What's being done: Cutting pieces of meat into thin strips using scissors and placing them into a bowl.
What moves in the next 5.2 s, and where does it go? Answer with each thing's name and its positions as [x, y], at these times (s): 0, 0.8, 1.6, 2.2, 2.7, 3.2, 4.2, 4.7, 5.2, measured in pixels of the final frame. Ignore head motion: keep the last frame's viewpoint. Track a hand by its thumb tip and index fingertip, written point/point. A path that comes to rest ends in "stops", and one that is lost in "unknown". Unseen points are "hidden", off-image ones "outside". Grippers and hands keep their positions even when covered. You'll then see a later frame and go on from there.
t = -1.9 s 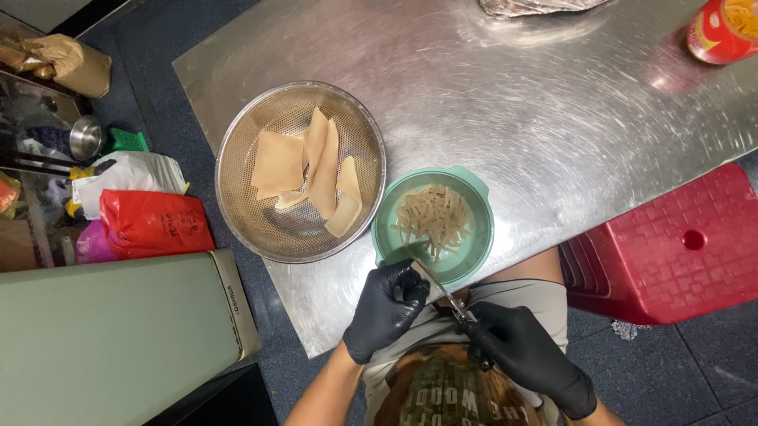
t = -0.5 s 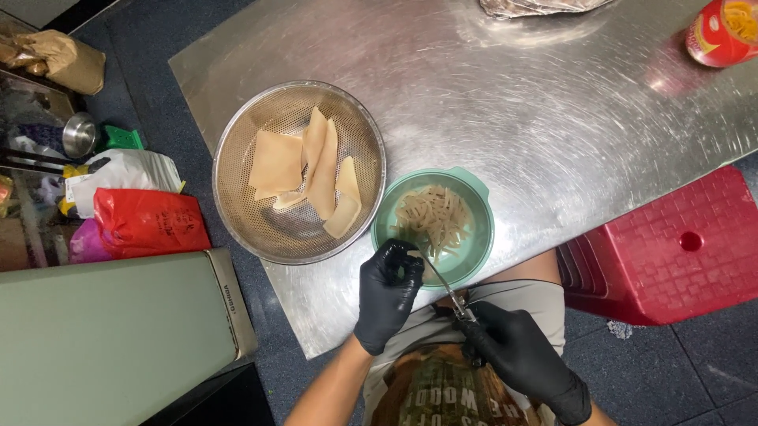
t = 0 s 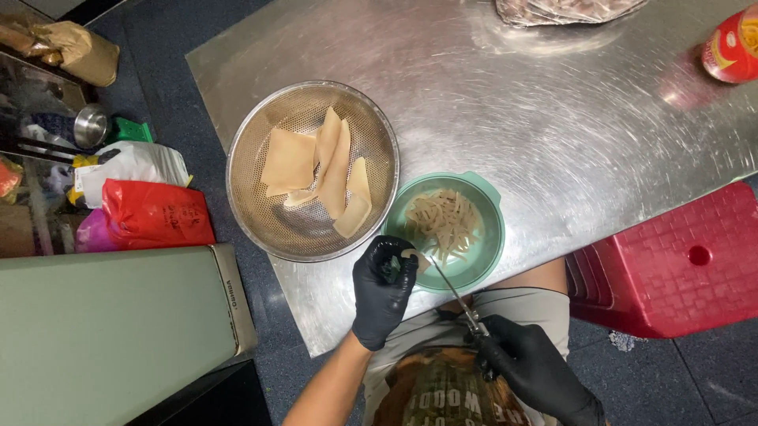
metal kitchen scissors: [469, 315] [459, 319] [455, 316] [449, 310] [449, 309] [451, 312] [450, 311] [451, 311] [456, 315]
small pale piece of pork skin: [416, 257] [419, 269] [412, 267] [406, 268] [405, 271] [413, 273] [411, 274] [415, 274] [419, 268]
left hand: [413, 250]/[413, 256] [406, 263]/[434, 255] [395, 247]/[428, 250] [382, 247]/[414, 245] [381, 253]/[417, 255] [377, 256]/[422, 256] [386, 256]/[420, 242] [397, 252]/[431, 238] [418, 270]/[437, 256]
right hand: [480, 336]/[468, 341] [468, 338]/[465, 356] [458, 336]/[459, 350] [453, 338]/[465, 339] [455, 336]/[465, 336] [460, 334]/[471, 352] [460, 337]/[464, 347] [460, 332]/[466, 346] [467, 331]/[461, 348]

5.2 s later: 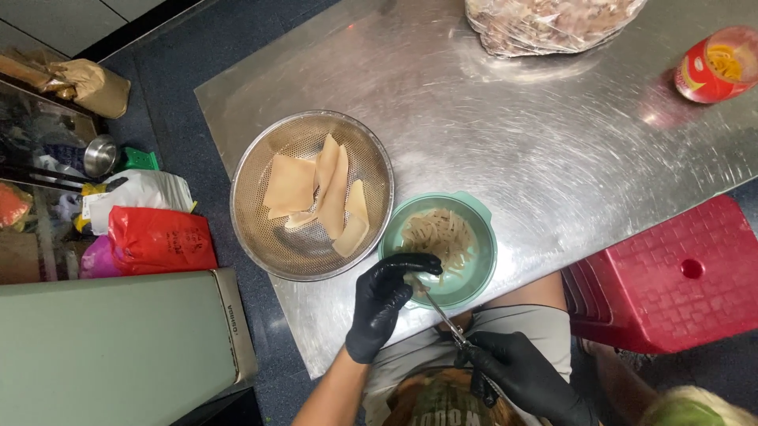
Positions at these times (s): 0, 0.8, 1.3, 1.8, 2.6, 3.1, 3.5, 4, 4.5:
small pale piece of pork skin: [413, 282] [419, 290] [421, 291] [425, 294] [437, 299] [432, 288] [428, 288] [433, 289] [435, 288]
left hand: [412, 283]/[430, 270] [419, 293]/[434, 293] [417, 285]/[436, 292] [420, 293]/[440, 290] [443, 302]/[464, 288] [434, 295]/[451, 280] [420, 278]/[439, 278] [425, 279]/[448, 282] [429, 284]/[449, 279]
right hand: [464, 346]/[459, 364] [466, 354]/[459, 371] [466, 351]/[463, 373] [462, 351]/[459, 372] [467, 343]/[454, 365] [462, 340]/[460, 371] [460, 342]/[453, 362] [461, 339]/[463, 371] [463, 340]/[475, 367]

